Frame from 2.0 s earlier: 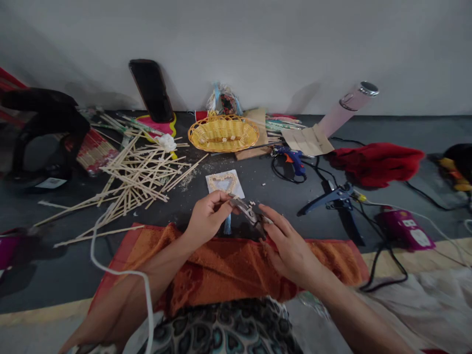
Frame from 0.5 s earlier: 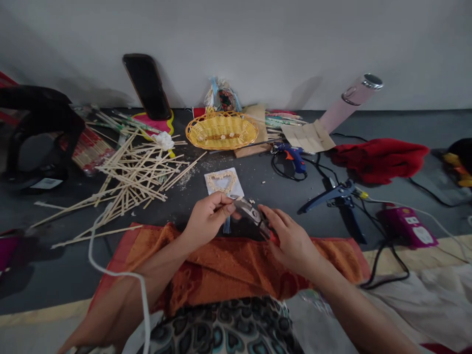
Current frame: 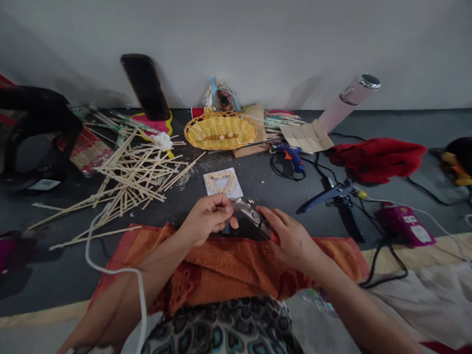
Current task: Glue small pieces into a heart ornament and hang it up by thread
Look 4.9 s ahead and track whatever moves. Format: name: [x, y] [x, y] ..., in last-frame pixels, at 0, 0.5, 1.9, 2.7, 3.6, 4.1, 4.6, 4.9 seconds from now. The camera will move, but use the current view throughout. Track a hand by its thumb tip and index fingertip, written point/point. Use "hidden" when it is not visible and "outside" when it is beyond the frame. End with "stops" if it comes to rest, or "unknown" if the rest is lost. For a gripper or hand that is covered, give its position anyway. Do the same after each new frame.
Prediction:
red-handled pruning shears: [260, 223] [260, 228] [291, 199] stops
short bamboo stick: [232, 205] [239, 217] [235, 201] stops
tiny bamboo piece: hidden hidden [253, 201] [236, 197] [238, 200] [237, 199] [250, 202] [251, 202]
left hand: [237, 207]/[228, 212] [242, 213]/[238, 222] [238, 203]/[234, 208] [233, 198]/[234, 197] [236, 204]/[237, 206] [235, 204]/[237, 206] [233, 202]/[234, 204] [233, 203]/[234, 204]
right hand: [274, 236]/[258, 209] [274, 236]/[257, 213] [273, 208]/[265, 201] [238, 199]/[237, 200] [240, 200]/[239, 203] [239, 201]/[238, 203] [260, 205]/[254, 205] [278, 202]/[272, 198]

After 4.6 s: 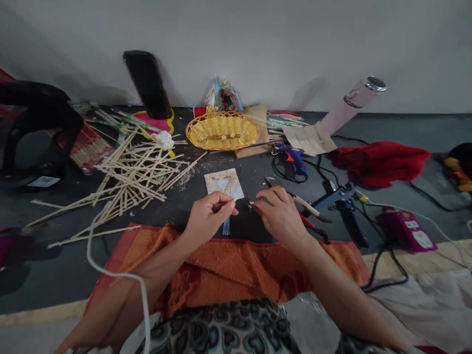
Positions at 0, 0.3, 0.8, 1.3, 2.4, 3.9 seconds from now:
red-handled pruning shears: [296, 203] [296, 203] [291, 204] [289, 216] [262, 226] [261, 227]
short bamboo stick: [232, 201] [233, 201] [232, 201] [231, 199] [231, 202] [234, 210]
left hand: [234, 204]/[235, 205] [235, 204]/[235, 206] [236, 203]/[235, 205] [234, 201]/[234, 204] [235, 205]/[237, 211] [239, 210]/[233, 219]
right hand: [262, 207]/[255, 207] [279, 204]/[274, 201] [290, 212]/[294, 206] [281, 225]/[280, 218] [268, 240]/[263, 214] [275, 240]/[257, 214]

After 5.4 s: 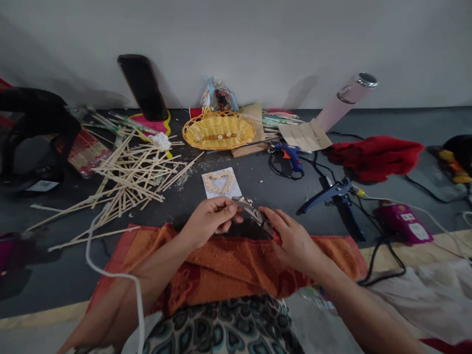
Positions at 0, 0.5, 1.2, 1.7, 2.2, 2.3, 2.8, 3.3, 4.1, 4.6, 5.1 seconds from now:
red-handled pruning shears: [262, 221] [261, 223] [300, 202] stops
short bamboo stick: [235, 204] [234, 209] [240, 206] [239, 215] [244, 217] [244, 217] [237, 208] stops
left hand: [238, 206]/[235, 213] [238, 207]/[233, 216] [239, 209]/[239, 215] [237, 216]/[236, 221] [240, 218]/[239, 225] [241, 219]/[241, 226] [236, 209]/[237, 213] stops
right hand: [274, 235]/[259, 209] [273, 237]/[256, 211] [295, 210]/[301, 192] [242, 219]/[242, 223] [248, 218]/[246, 228] [249, 218]/[247, 228] [261, 198]/[254, 196] [261, 201]/[250, 193] [256, 204]/[250, 206] [261, 200]/[250, 200] [262, 203]/[251, 203]

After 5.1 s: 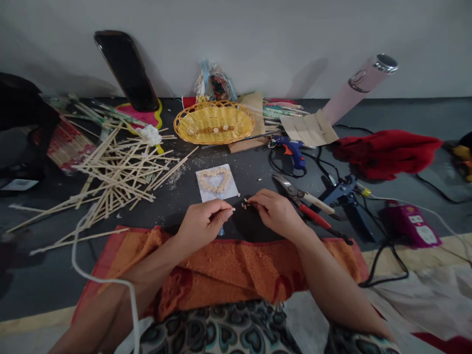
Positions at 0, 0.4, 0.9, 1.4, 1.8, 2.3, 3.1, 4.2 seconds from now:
tiny bamboo piece: hidden hidden hidden [254, 192] [254, 194] [236, 207] [238, 212] [246, 202]
right hand: [259, 204]/[248, 204] [268, 192]/[258, 177] [260, 195]/[249, 186] [262, 194]/[255, 190] [259, 194]/[253, 193] [242, 211]/[237, 211] [241, 214]/[239, 215] [253, 203]/[248, 205]

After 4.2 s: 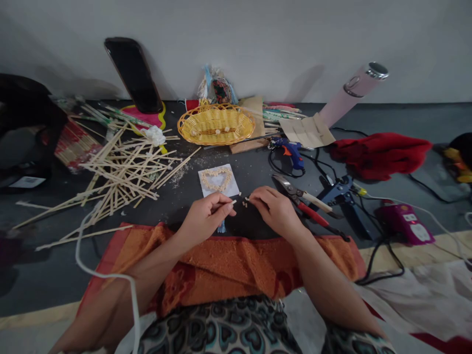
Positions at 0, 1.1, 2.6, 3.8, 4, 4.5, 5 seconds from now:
red-handled pruning shears: [302, 203] [302, 203] [332, 195] [253, 218] stops
short bamboo stick: [233, 203] [236, 210] [220, 187] [221, 195] [221, 195] [221, 198] [224, 198]
left hand: [232, 206]/[232, 206] [232, 214]/[237, 216] [218, 190]/[220, 189] [223, 196]/[228, 202] [223, 197]/[228, 203] [222, 198]/[224, 211] [227, 200]/[229, 210]

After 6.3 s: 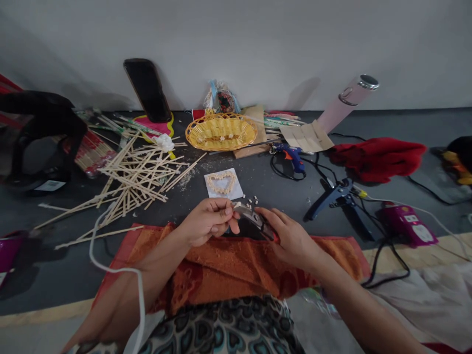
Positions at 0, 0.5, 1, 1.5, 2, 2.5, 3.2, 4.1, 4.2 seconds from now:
red-handled pruning shears: [260, 224] [260, 224] [261, 225] [342, 190] [343, 197] stops
short bamboo stick: [232, 208] [233, 210] [234, 210] [241, 209] [234, 208] [223, 195] hidden hidden hidden
left hand: [237, 210]/[234, 217] [236, 211]/[235, 218] [235, 210]/[233, 219] [238, 211]/[240, 213] [231, 210]/[230, 213] [220, 198]/[222, 200] [198, 183]/[207, 177] stops
right hand: [273, 236]/[255, 211] [275, 238]/[256, 212] [276, 237]/[258, 211] [327, 192]/[341, 181] [236, 211]/[239, 220] [251, 198]/[247, 210] [268, 183]/[257, 180] [267, 195]/[258, 202] [264, 194]/[254, 200]

